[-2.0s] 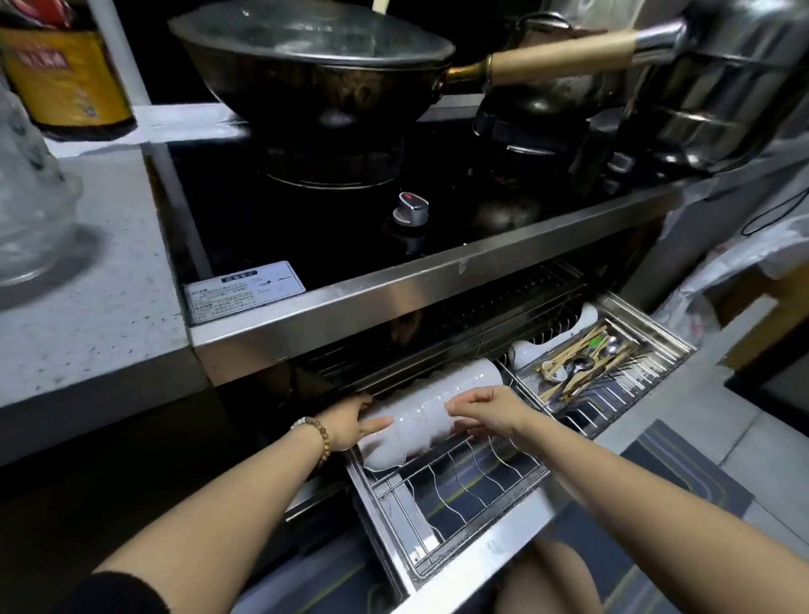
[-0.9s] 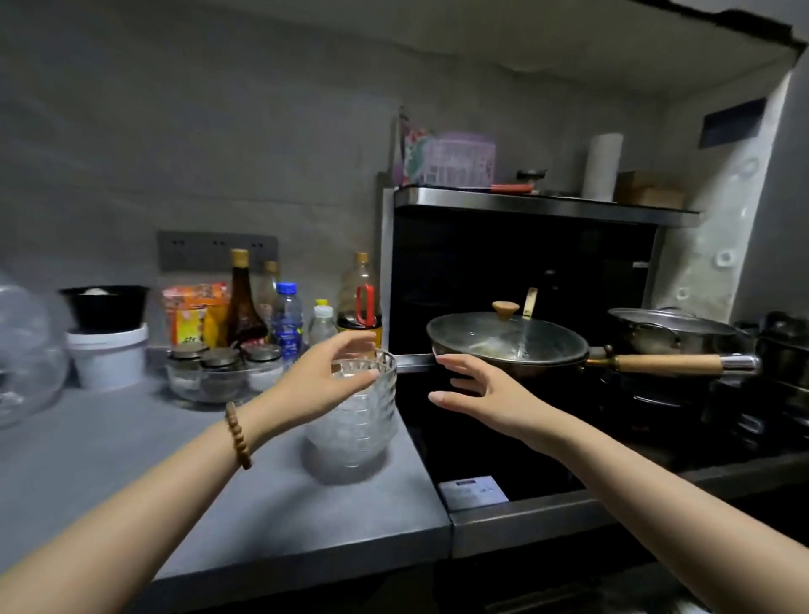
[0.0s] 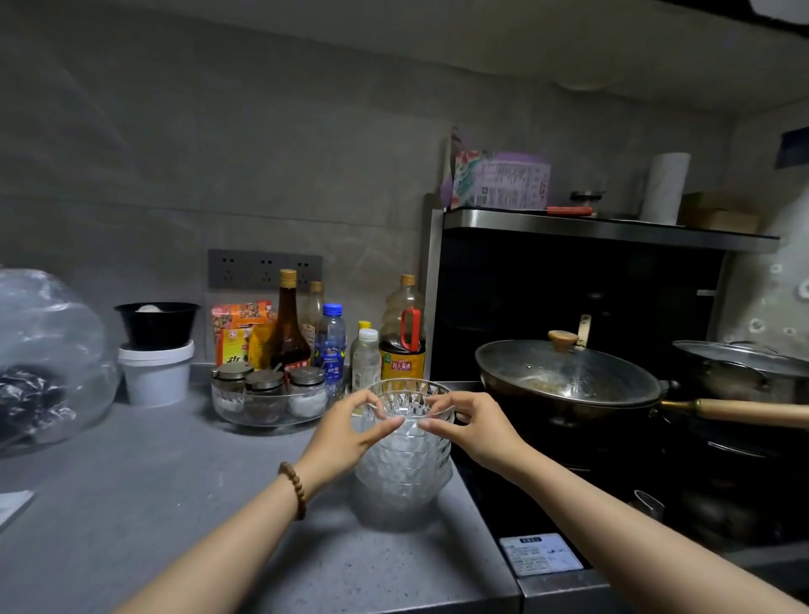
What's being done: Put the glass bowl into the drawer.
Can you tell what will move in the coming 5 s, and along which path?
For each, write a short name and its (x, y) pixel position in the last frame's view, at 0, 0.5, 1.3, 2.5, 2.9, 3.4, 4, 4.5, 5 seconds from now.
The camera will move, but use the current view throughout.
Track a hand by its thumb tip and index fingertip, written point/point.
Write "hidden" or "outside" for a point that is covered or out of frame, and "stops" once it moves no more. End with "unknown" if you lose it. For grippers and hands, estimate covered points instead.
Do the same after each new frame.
diamond-cut glass bowl: (408, 406) (494, 410) outside outside outside outside stops
left hand: (404, 419)/(382, 421) (488, 377)/(468, 392) outside outside outside outside (600, 577)/(605, 534) (404, 446)/(406, 406) (404, 447)/(399, 426)
right hand: (416, 421)/(425, 422) (514, 398)/(512, 402) outside outside outside outside (647, 564)/(627, 505) (464, 453)/(465, 410) (420, 446)/(422, 436)

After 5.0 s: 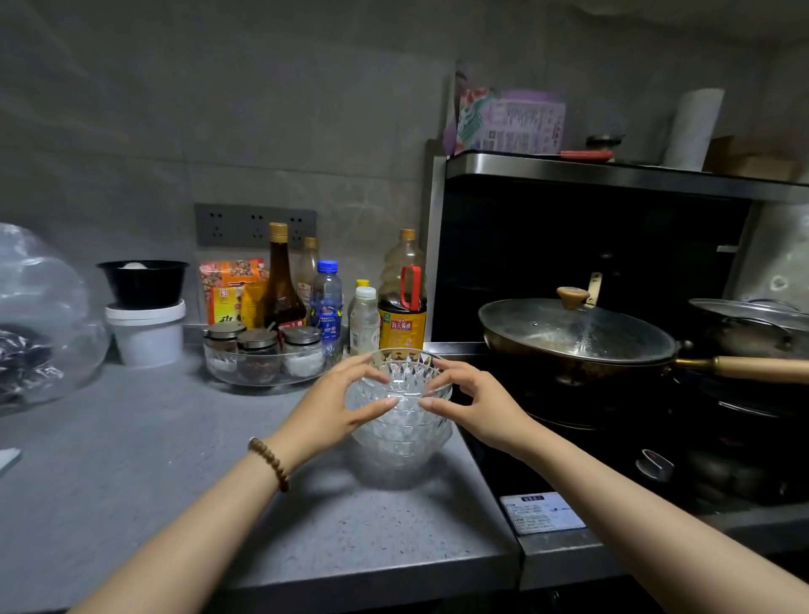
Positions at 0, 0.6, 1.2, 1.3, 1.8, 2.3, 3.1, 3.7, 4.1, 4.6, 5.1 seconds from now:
diamond-cut glass bowl: (402, 381) (430, 367) (720, 581) outside outside outside outside outside stops
left hand: (399, 405)/(395, 384) (432, 356)/(417, 363) (711, 518)/(706, 537) (740, 567)/(742, 583) outside outside outside outside outside/(700, 598) (502, 440)/(493, 382) (405, 422)/(387, 381)
right hand: (417, 404)/(420, 393) (452, 360)/(458, 364) (758, 567)/(732, 567) outside/(754, 612) outside outside outside outside outside/(760, 596) (565, 467)/(560, 406) (425, 419)/(427, 384)

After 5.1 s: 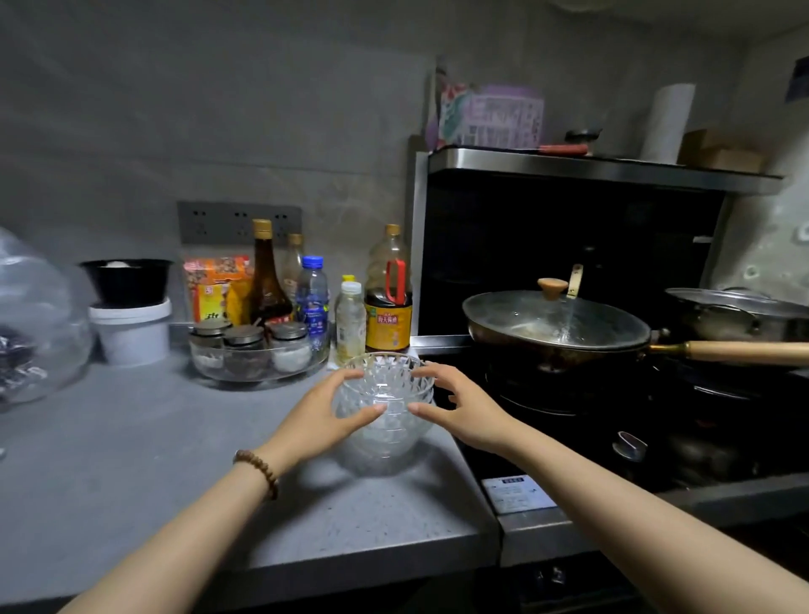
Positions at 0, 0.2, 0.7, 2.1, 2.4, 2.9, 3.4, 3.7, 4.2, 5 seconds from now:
diamond-cut glass bowl: (386, 386) (385, 386) (384, 385) outside outside outside outside outside outside outside
left hand: (387, 410)/(371, 372) (391, 407)/(374, 384) (388, 399)/(357, 392) (732, 608)/(714, 601) outside outside outside outside outside (650, 524)/(643, 467)
right hand: (407, 406)/(409, 373) (396, 413)/(406, 406) (394, 403)/(409, 403) outside outside outside outside outside outside (695, 542)/(685, 477)

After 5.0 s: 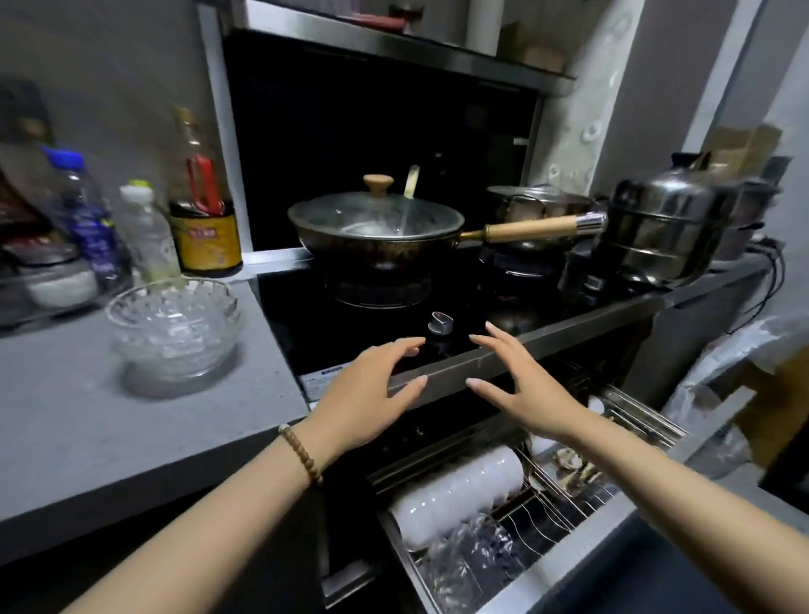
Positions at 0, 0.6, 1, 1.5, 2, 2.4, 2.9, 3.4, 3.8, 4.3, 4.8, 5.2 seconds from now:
diamond-cut glass bowl: (173, 315) (173, 315) (173, 315) (179, 302) (360, 314) (514, 397) (542, 456) (522, 500) (513, 534) (508, 534) (518, 527) (518, 527)
left hand: (428, 375)/(428, 331) (165, 308)/(148, 262) (165, 332)/(158, 292) (157, 298)/(134, 304) (347, 277)/(325, 297) (515, 354)/(503, 362) (508, 441)/(491, 435) (498, 525)/(467, 479) (497, 524)/(466, 478) (496, 524)/(465, 480) (489, 502)/(465, 470) (494, 423)/(487, 393)
right hand: (466, 382)/(466, 334) (246, 330)/(250, 279) (202, 334)/(206, 305) (195, 308)/(206, 291) (376, 303)/(385, 315) (534, 389)/(522, 392) (538, 436)/(532, 443) (515, 474)/(517, 489) (503, 500)/(507, 516) (503, 514)/(502, 520) (509, 479)/(511, 486) (534, 398)/(525, 385)

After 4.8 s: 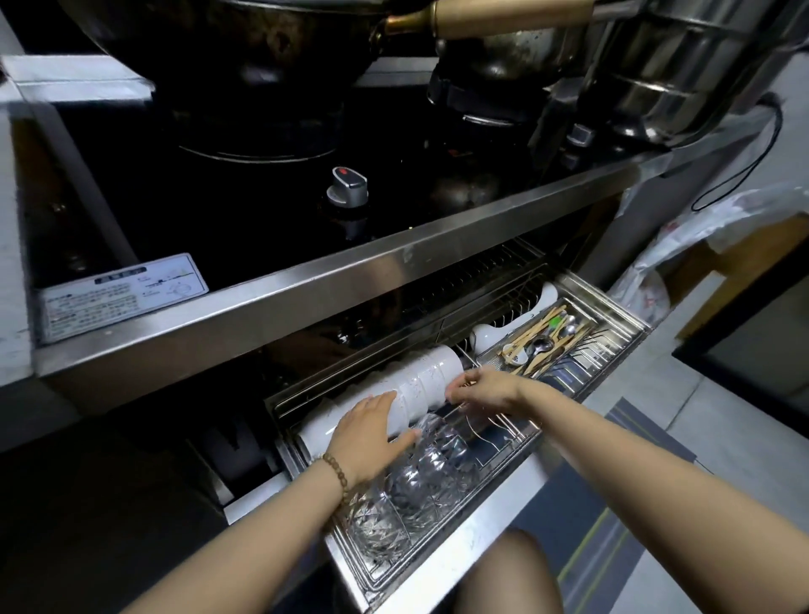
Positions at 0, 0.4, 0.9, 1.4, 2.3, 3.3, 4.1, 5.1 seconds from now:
diamond-cut glass bowl: outside outside outside outside outside (489, 354) (478, 411) (462, 440)
left hand: (421, 426)/(395, 385) (424, 350)/(418, 301) outside outside unknown
right hand: (447, 397)/(449, 400) (488, 310)/(476, 289) (123, 159)/(143, 68) outside outside (501, 317)/(476, 324) (470, 377)/(478, 391) (450, 412)/(453, 422)

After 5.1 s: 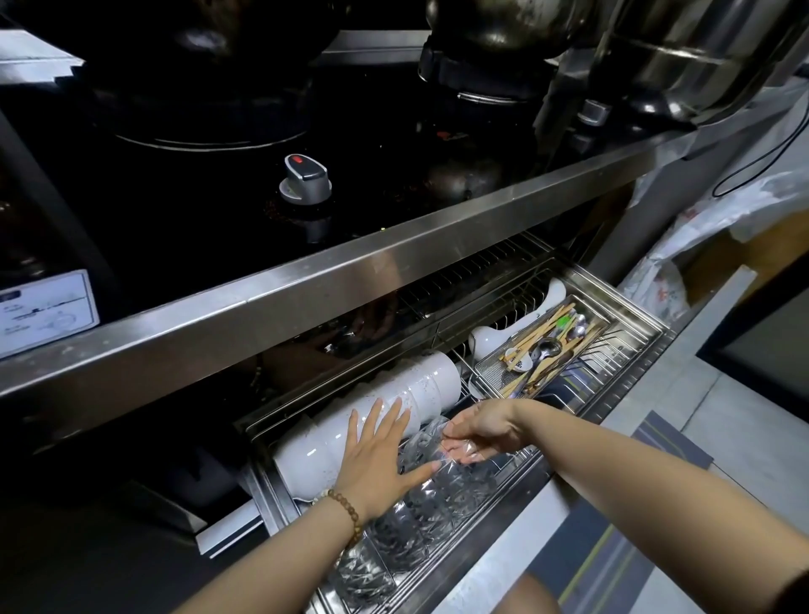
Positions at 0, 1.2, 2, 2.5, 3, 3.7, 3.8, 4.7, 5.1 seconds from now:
shallow textured glass bowl: outside outside outside outside outside (536, 357) (531, 370) (499, 418) (494, 424)
left hand: (441, 461)/(408, 400) outside outside outside unknown
right hand: (444, 431)/(446, 444) (179, 236)/(191, 148) outside outside unknown

